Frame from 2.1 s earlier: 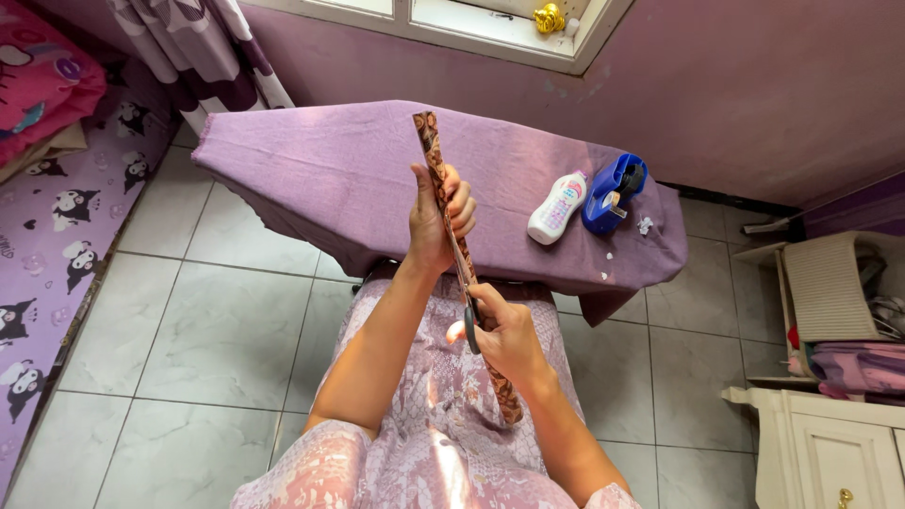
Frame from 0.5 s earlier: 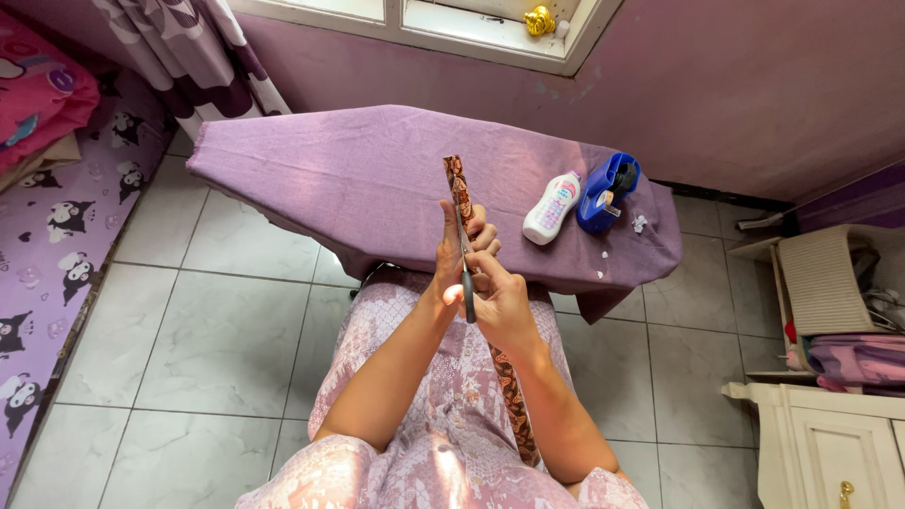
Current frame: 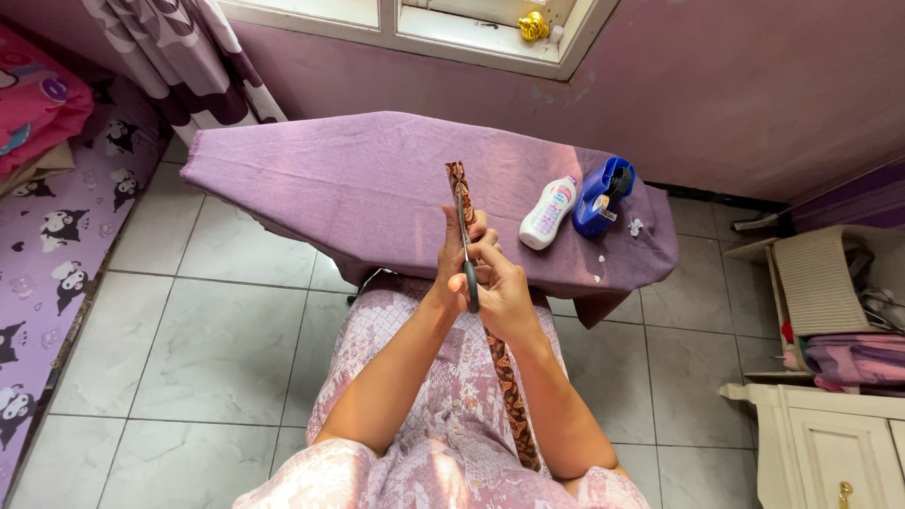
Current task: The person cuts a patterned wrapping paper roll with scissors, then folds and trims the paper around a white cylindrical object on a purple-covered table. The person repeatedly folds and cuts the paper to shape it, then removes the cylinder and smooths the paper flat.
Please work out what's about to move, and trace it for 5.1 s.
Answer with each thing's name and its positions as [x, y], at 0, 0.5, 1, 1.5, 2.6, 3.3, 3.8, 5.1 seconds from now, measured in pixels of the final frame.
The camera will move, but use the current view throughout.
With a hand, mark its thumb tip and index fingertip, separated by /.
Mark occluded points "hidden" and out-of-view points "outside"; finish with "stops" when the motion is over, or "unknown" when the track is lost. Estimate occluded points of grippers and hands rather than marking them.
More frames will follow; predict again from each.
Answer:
brown patterned wrapping paper: [491, 320] [496, 314] [496, 313] [489, 309] [542, 323] [549, 325] [555, 326] [560, 321]
red and black handled scissors: [467, 252] [478, 232] [524, 216] [485, 220] [498, 215] stops
left hand: [443, 206]/[471, 238] [454, 206]/[482, 235] [497, 231]/[489, 211] [484, 249]/[463, 215] [537, 280]/[542, 258] [541, 285]/[547, 260] [551, 297]/[555, 261] [558, 273]/[563, 269]
right hand: [447, 279]/[457, 266] [465, 259]/[467, 251] [507, 238]/[536, 215] [488, 225]/[502, 209] [536, 299]/[535, 298] [551, 284]/[544, 286] [552, 287]/[546, 284] [556, 282]/[555, 279]

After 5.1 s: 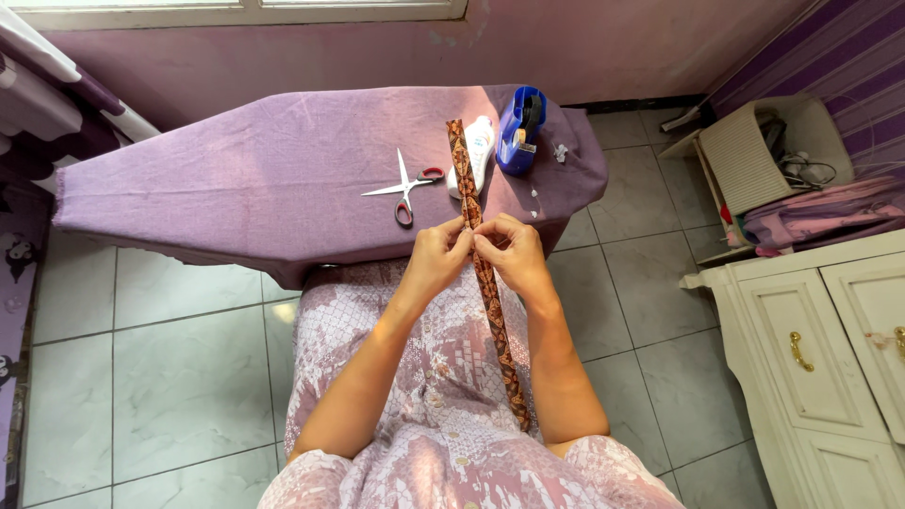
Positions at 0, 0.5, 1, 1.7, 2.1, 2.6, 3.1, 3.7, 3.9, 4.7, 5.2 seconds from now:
brown patterned wrapping paper: [485, 277] [475, 273] [488, 261] [512, 187] [509, 181] [409, 121] [316, 195] [305, 200] stops
white paper sheet: hidden hidden [506, 206] [622, 200] [667, 209] [791, 224] [502, 141] [424, 195] [427, 199] [593, 112] [559, 136]
left hand: [472, 229]/[478, 222] [456, 233]/[450, 198] [500, 228]/[472, 200] [478, 187]/[468, 161] [459, 172]/[450, 147] [366, 165]/[335, 149] [317, 194]/[275, 198] [385, 234]/[354, 216] [400, 230]/[374, 212] [487, 198]/[489, 190] [499, 236]/[502, 230]
right hand: [475, 237]/[474, 234] [488, 229]/[487, 230] [496, 229]/[511, 221] [702, 181]/[707, 190] [767, 218]/[771, 220] [840, 258]/[838, 261] [498, 164]/[492, 148] [442, 200]/[452, 189] [444, 217]/[458, 214] [571, 198]/[590, 181] [576, 195]/[583, 170]

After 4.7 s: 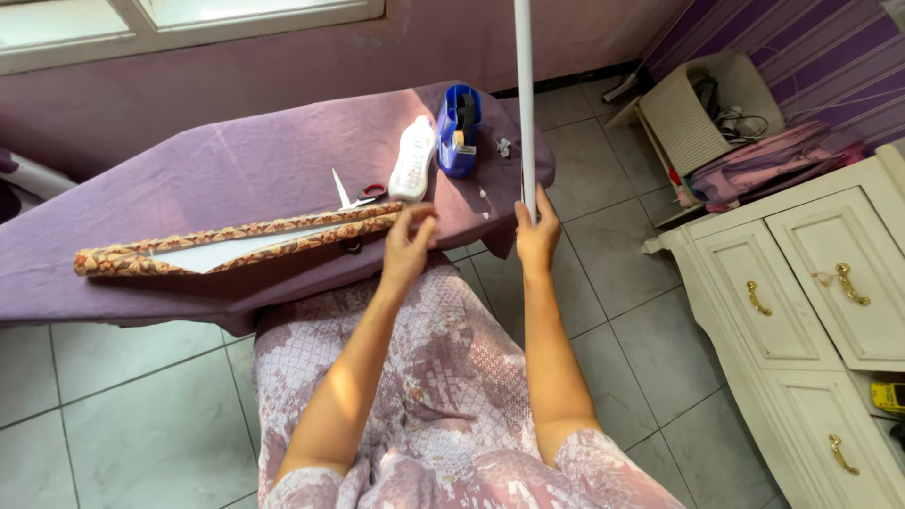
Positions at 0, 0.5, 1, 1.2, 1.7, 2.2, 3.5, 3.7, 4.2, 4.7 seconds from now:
brown patterned wrapping paper: [240, 245] [240, 245] [240, 245] [240, 245] [205, 268] [217, 219] [217, 216] [228, 208] [253, 197] [265, 195]
white paper sheet: [526, 113] [500, 135] [497, 140] stops
left hand: [430, 220]/[431, 210] [450, 254]/[453, 246] [430, 248]/[431, 263] [361, 251]/[369, 248] [251, 270]/[169, 283] [207, 242]/[169, 208] [156, 264]/[143, 238] [237, 249]/[235, 226] [271, 242]/[279, 207] [306, 227]/[297, 196]
right hand: [517, 204]/[534, 184] [525, 194]/[528, 167] [519, 176]/[532, 168] [455, 186]/[456, 177] [285, 293]/[274, 283] [255, 245]/[223, 232] [299, 218]/[268, 205] [299, 217]/[276, 202] [346, 198]/[324, 171] [350, 222]/[349, 203]

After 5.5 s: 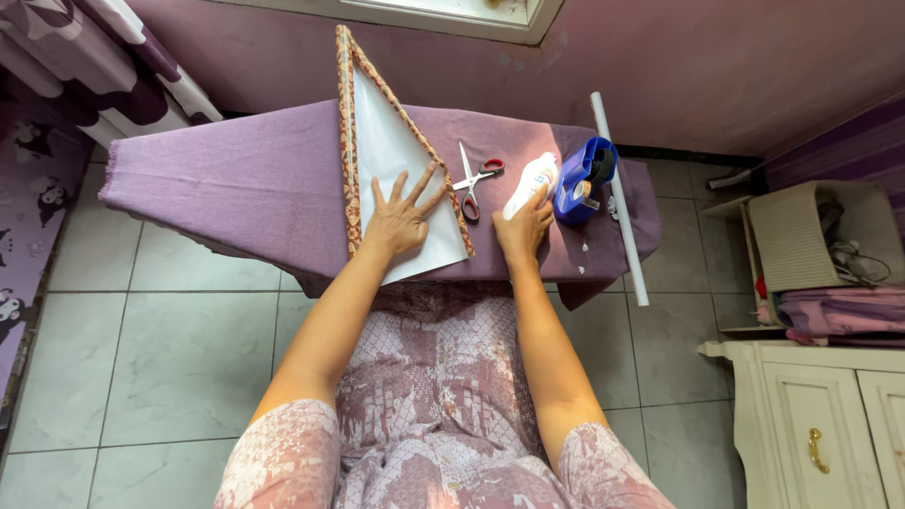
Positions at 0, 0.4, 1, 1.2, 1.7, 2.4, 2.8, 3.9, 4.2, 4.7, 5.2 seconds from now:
brown patterned wrapping paper: [394, 167] [392, 169] [348, 177] [344, 177] [342, 180] [355, 180] [352, 179] [355, 174] [362, 175] [362, 176] [353, 177]
white bottle with purple cap: [532, 188] [457, 181] [370, 206] [363, 210] [339, 220] hidden hidden hidden hidden hidden hidden
left hand: [417, 226]/[447, 185] [421, 228]/[443, 191] [320, 245]/[300, 217] [308, 250]/[294, 217] [299, 235]/[289, 207] [360, 226]/[352, 212] [352, 235]/[351, 215] [366, 227]/[338, 190] [371, 234]/[339, 192] [372, 243]/[333, 187] [374, 242]/[336, 187]
right hand: [497, 213]/[552, 184] [441, 223]/[447, 202] [362, 247]/[396, 214] [375, 216]/[389, 213] [351, 235]/[361, 218] [374, 273]/[371, 226] [372, 271]/[369, 236] [386, 244]/[408, 204] [429, 215]/[429, 197] [441, 182]/[450, 183] [408, 166]/[415, 189]

